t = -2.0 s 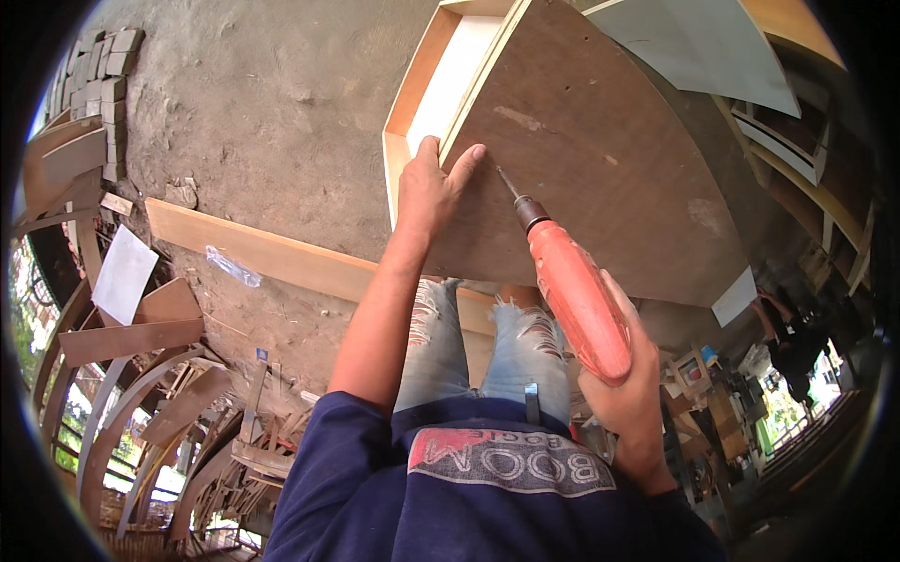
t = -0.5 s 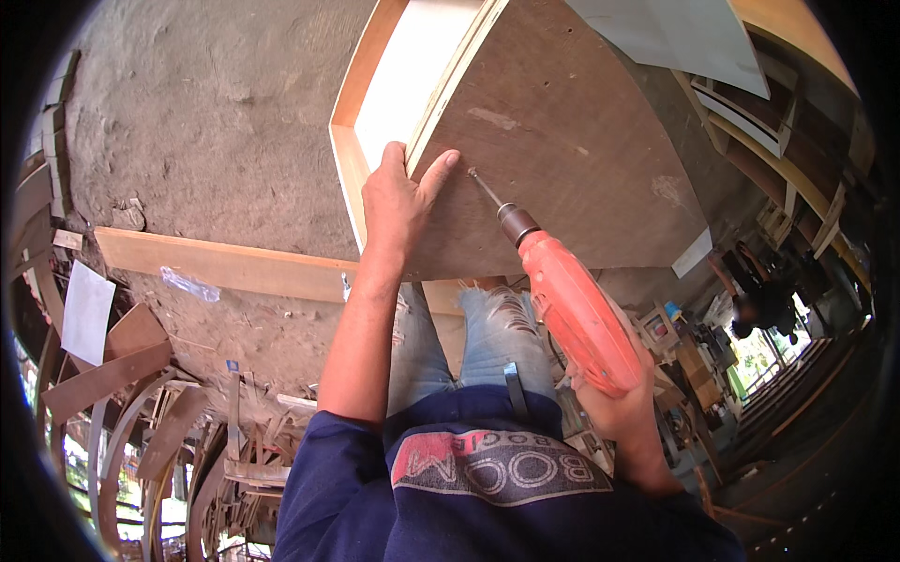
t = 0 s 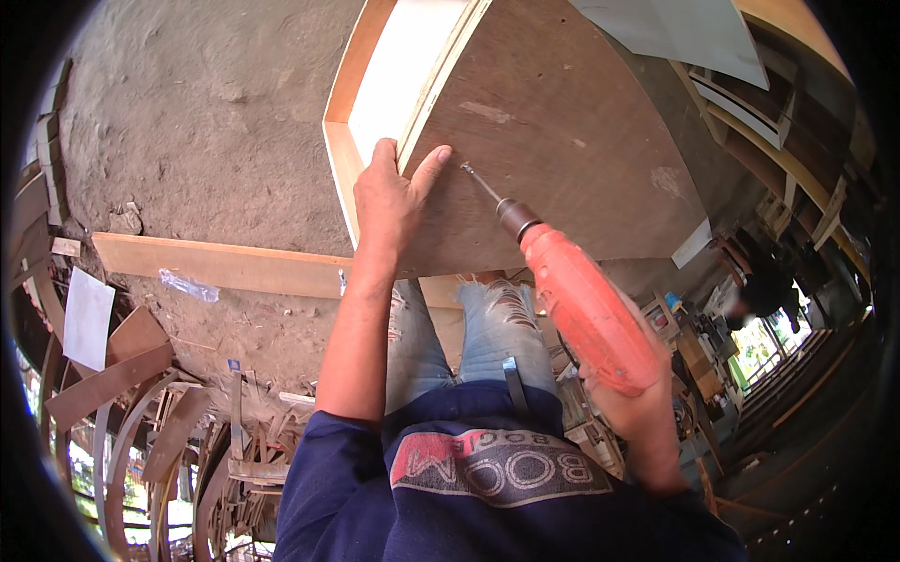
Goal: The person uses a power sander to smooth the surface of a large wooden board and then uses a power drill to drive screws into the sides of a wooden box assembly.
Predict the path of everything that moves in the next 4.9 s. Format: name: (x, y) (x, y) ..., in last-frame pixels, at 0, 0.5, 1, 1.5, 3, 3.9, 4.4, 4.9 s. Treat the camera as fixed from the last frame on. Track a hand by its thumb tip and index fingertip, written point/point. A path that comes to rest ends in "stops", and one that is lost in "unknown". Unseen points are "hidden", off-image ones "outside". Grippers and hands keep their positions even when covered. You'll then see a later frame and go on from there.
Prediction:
red power drill: (582, 302) (616, 277) (633, 265) (604, 335) hidden hidden (552, 223) (552, 223)
large brown and white plywood board: (551, 148) (552, 146) (564, 157) (558, 175) (538, 158) (533, 146) (530, 124) (561, 97)
shallow wooden box: (394, 84) (395, 85) (411, 57) hidden hidden (299, 75) (289, 71) (309, 71)
left hand: (449, 151)/(403, 164) (448, 151)/(405, 163) (435, 146)/(406, 152) (417, 137)/(389, 136) (362, 125)/(365, 127) (218, 104)/(244, 112) (214, 102)/(244, 110) (240, 103)/(260, 111)
right hand: (605, 376)/(605, 289) (650, 359)/(638, 279) (650, 348)/(650, 284) (622, 371)/(623, 326) (550, 244)/(516, 228) (547, 233)/(523, 223) (534, 178)/(515, 183) (594, 138)/(582, 138)

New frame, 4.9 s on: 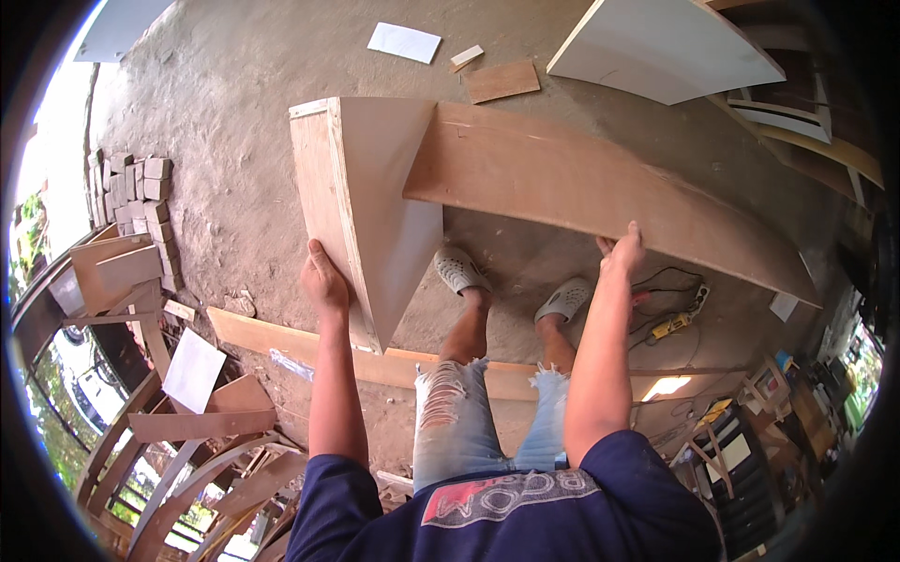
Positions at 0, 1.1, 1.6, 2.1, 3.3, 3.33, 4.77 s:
large brown and white plywood board: (605, 183) (646, 130) (629, 108) (634, 104) (691, 134) stops
shallow wooden box: (363, 211) (379, 193) (379, 195) (376, 194) (294, 279) (285, 289) hidden
left hand: (312, 240)/(333, 241) (324, 253)/(345, 251) (326, 256)/(343, 259) (324, 257)/(343, 262) (251, 310)/(279, 342) (242, 320)/(272, 351) unknown
right hand: (636, 220)/(630, 221) (653, 77)/(637, 99) (652, 46)/(644, 63) (666, 46)/(648, 70) (645, 337)/(647, 343) (641, 334)/(642, 340) unknown

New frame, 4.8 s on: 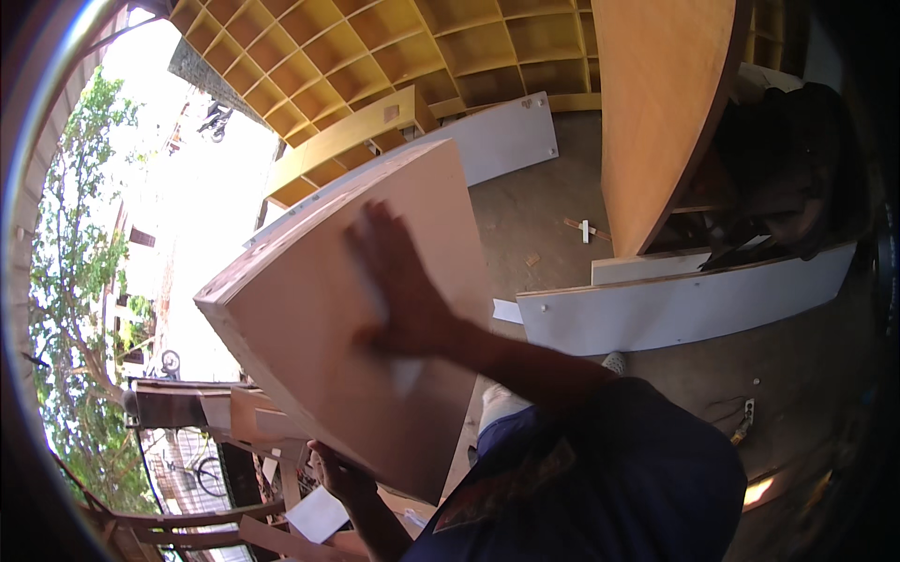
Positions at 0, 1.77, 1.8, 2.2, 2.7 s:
shallow wooden box: (359, 309) (519, 234) (519, 230) (541, 194) (530, 216)
left hand: (307, 447)/(332, 434) (482, 241)/(483, 267) (484, 236)/(484, 263) (511, 197)/(504, 219) (506, 206)/(491, 221)
right hand: (360, 308)/(376, 212) (691, 213)/(695, 210) (695, 202)/(703, 198) (717, 171)/(729, 172) (718, 173)/(729, 175)

